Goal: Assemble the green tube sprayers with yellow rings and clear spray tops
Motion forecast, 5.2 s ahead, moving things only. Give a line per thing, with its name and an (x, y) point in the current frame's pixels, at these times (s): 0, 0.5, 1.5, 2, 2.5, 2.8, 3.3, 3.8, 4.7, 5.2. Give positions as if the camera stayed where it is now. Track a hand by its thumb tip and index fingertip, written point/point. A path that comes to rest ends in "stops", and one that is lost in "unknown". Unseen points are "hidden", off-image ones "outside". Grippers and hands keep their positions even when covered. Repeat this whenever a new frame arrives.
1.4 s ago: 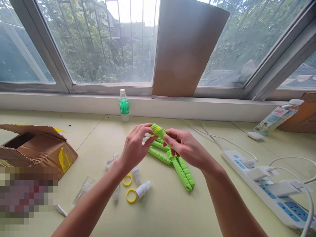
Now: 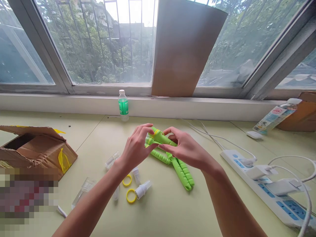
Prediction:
green ribbed tube: (167, 141) (166, 143) (165, 142) (168, 139) (167, 143) (168, 146) (163, 150) (164, 149) (162, 147) (166, 144)
yellow ring: (156, 133) (155, 137) (153, 137) (158, 130) (157, 133) (158, 138) (154, 146) (155, 146) (152, 142) (155, 139)
white spray nozzle: (136, 176) (136, 176) (136, 176) (136, 176) (136, 176) (136, 176) hidden hidden (140, 129) (143, 133)
left hand: (157, 143)/(154, 136) (158, 145)/(153, 139) (153, 142)/(151, 136) (156, 140)/(152, 136) (156, 140)/(154, 135) (155, 145)/(157, 137) (140, 179)/(144, 161) (140, 166)/(147, 162) (146, 132)/(145, 120) (148, 128)/(143, 127)
right hand: (159, 144)/(164, 142) (164, 136)/(167, 148) (158, 144)/(164, 144) (158, 145)/(165, 139) (163, 137)/(167, 151) (160, 149)/(155, 136) (160, 156)/(154, 142) (161, 155)/(155, 142) (159, 152)/(152, 138) (160, 149)/(153, 134)

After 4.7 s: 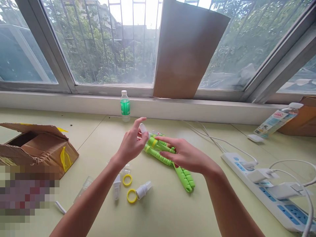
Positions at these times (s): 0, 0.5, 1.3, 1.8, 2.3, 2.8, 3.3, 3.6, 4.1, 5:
green ribbed tube: (164, 147) (169, 145) (168, 147) (172, 147) (173, 147) (172, 148) (171, 149) (172, 149) (171, 152) (170, 154)
yellow ring: (155, 143) (157, 140) (163, 143) (166, 141) (166, 141) (166, 144) (165, 144) (166, 144) (164, 147) (162, 150)
white spray nozzle: (143, 130) (147, 133) (152, 133) (158, 129) (159, 130) (157, 132) (155, 133) (156, 133) (154, 136) (151, 140)
clear plastic cap: (126, 170) (126, 170) (126, 170) (126, 170) (132, 160) (138, 150) (144, 140) (146, 128) (141, 123) (138, 121)
left hand: (149, 133)/(148, 121) (151, 129)/(145, 127) (158, 137)/(156, 123) (140, 162)/(142, 151) (133, 172)/(134, 161) (129, 158)/(137, 157) (137, 143)/(152, 139) (148, 138)/(151, 129) (143, 125)/(143, 120) (147, 126)/(141, 122)
right hand: (161, 153)/(154, 139) (163, 149)/(155, 135) (161, 150)/(160, 149) (164, 149)/(160, 145) (164, 150)/(163, 148) (164, 151)/(165, 151) (163, 152)/(161, 150) (164, 153)/(161, 150) (164, 155)/(162, 154) (163, 156)/(160, 156)

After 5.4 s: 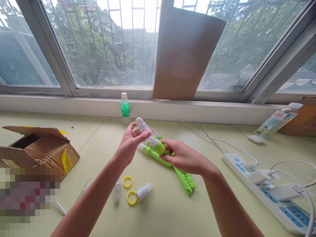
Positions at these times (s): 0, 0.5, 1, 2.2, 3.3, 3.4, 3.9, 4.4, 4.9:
green ribbed tube: (169, 154) (169, 151) (169, 151) (170, 148) stops
yellow ring: (161, 149) (161, 147) (162, 147) (160, 145) (160, 144) (161, 144) (159, 145) (158, 144) (157, 143)
clear plastic cap: (143, 126) (146, 136) (143, 134) (143, 135) (142, 138) (142, 138) (141, 138) stops
left hand: (152, 132)/(144, 125) (160, 143)/(151, 127) (155, 136)/(147, 126) (152, 131)/(151, 130) (151, 134)/(151, 137) (150, 133)/(151, 137) (151, 136)/(149, 135) stops
right hand: (162, 156)/(159, 155) (162, 154)/(157, 148) (163, 154)/(156, 147) (160, 153)/(161, 148) (162, 150)/(165, 149) (161, 149)/(162, 149) (164, 154)/(167, 149) (163, 155)/(161, 142) (163, 149)/(164, 150)

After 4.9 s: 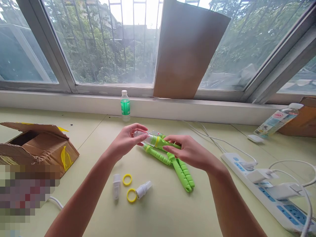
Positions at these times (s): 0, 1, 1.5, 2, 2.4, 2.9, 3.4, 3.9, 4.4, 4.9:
green ribbed tube: (171, 145) (170, 145) (172, 145) (167, 150) (165, 143) (168, 147) (162, 149) (161, 147) (160, 159) (161, 147)
yellow ring: (158, 142) (157, 140) (157, 143) (154, 147) (150, 142) (153, 145) (147, 145) (147, 144) (151, 154) (149, 144)
white spray nozzle: (148, 138) (146, 138) (146, 142) (146, 146) (141, 141) hidden hidden hidden hidden hidden
clear plastic cap: (141, 136) (140, 136) (141, 142) (145, 145) (140, 141) (145, 144) (139, 143) (139, 143) hidden hidden
left hand: (150, 135)/(149, 132) (150, 133)/(149, 132) (146, 125)/(147, 129) (149, 133)/(146, 136) (143, 124)/(143, 135) (146, 132)/(143, 133) (134, 130)/(136, 134) (143, 127)/(141, 138) (148, 142)/(146, 144) (147, 134)/(142, 144)
right hand: (164, 148)/(165, 149) (167, 144)/(171, 152) (164, 146)/(165, 143) (162, 147)/(173, 161) (161, 146)/(157, 143) (160, 149)/(161, 155) (154, 152)/(148, 148) (161, 147)/(157, 146) (153, 163)/(162, 164) (161, 144)/(160, 149)

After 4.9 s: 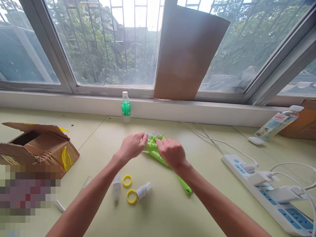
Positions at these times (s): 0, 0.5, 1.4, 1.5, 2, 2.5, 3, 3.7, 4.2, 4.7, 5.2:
green ribbed tube: (161, 147) (160, 169) (179, 136) (177, 136) (176, 140) stops
yellow ring: (149, 145) (149, 160) (172, 133) (169, 134) stops
left hand: (147, 135)/(142, 145) (144, 153)/(147, 151) (141, 159)/(137, 165) (140, 160)/(137, 166) (140, 161)/(136, 167) (147, 168)/(142, 173) (159, 209)/(157, 196) unknown
right hand: (161, 145)/(160, 150) (153, 176)/(163, 176) (176, 137)/(177, 135) (174, 137)/(176, 136) (174, 135)/(174, 135) (155, 194)/(149, 186) (152, 203)/(146, 196) (166, 180)/(159, 170) (163, 185)/(156, 175) (160, 188)/(153, 174) (159, 189)/(152, 173)

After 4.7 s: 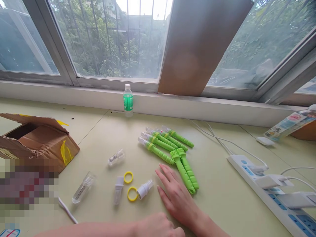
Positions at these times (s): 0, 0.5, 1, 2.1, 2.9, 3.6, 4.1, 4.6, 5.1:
green ribbed tube: (183, 172) (183, 172) (183, 172) (183, 172) (183, 172) (182, 170) (180, 172) (167, 172) (166, 172)
yellow ring: (128, 177) (128, 177) (128, 177) (128, 177) (128, 177) hidden hidden (146, 157) (146, 162)
clear plastic cap: (117, 157) (117, 157) (117, 157) (117, 157) (117, 157) (115, 157) (108, 153) (102, 153) (93, 154)
white spray nozzle: (118, 190) (118, 190) (118, 190) (118, 190) (118, 190) (118, 190) (118, 190) (120, 193) (124, 195)
left hand: outside outside (176, 189)/(174, 195) outside outside (134, 175)/(136, 172) (132, 172)/(138, 173) (147, 160)/(148, 156) (148, 162)/(145, 163)
right hand: (162, 187)/(155, 172) (162, 188)/(155, 171) (159, 191)/(155, 172) (160, 187)/(154, 174) (167, 179)/(167, 164) (183, 170)/(183, 160) (180, 172)/(178, 159) (173, 178)/(167, 165) (172, 177)/(164, 167)

